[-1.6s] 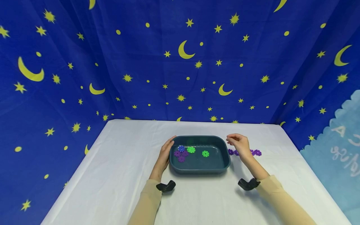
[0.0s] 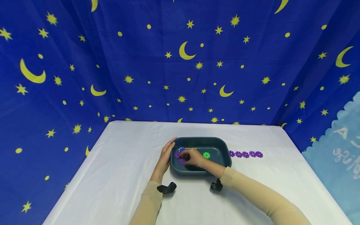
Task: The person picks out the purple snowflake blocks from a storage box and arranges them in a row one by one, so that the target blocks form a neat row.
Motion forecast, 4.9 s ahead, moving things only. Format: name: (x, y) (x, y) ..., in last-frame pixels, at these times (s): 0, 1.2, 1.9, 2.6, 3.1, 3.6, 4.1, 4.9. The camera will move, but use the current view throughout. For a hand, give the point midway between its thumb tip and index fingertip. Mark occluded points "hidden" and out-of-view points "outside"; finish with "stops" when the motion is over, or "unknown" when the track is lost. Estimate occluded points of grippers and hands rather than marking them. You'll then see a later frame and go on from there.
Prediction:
purple snowflake block: (182, 161) (188, 154) (214, 146) (243, 145) (260, 149) (267, 152) stops
right hand: (181, 161) (185, 155) (211, 145) (241, 144) (256, 148) (265, 152) (265, 152) (239, 139)

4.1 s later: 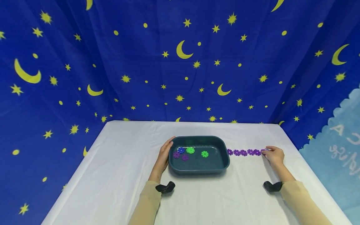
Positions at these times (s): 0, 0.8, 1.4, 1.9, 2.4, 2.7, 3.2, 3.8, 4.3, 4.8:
purple snowflake block: (185, 157) (185, 157) (185, 157) (185, 157) (185, 157) (185, 157) (185, 158) (187, 157) (196, 150) (214, 142)
right hand: (263, 150) (237, 138) (216, 139) (199, 143) (185, 149) (185, 153) (183, 157) (184, 155) (194, 146) (213, 139)

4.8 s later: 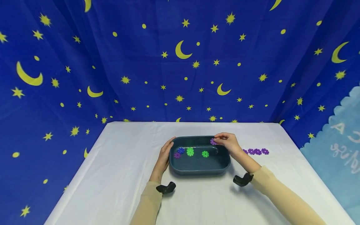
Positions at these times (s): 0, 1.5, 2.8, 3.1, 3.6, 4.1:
purple snowflake block: (214, 142) (263, 147) (271, 152) stops
right hand: (214, 139) (265, 145) (270, 148) (259, 143) (240, 137) (218, 137)

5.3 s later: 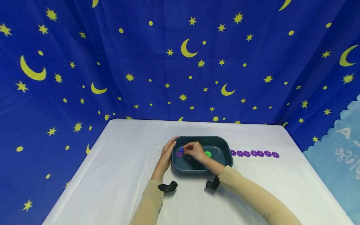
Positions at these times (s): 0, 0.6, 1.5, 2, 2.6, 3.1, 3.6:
purple snowflake block: (179, 154) (180, 156) (183, 150) (198, 143) (222, 139) (246, 140) (265, 143)
right hand: (182, 151) (177, 156) (182, 149) (198, 141) (222, 136) (245, 139) (266, 141)

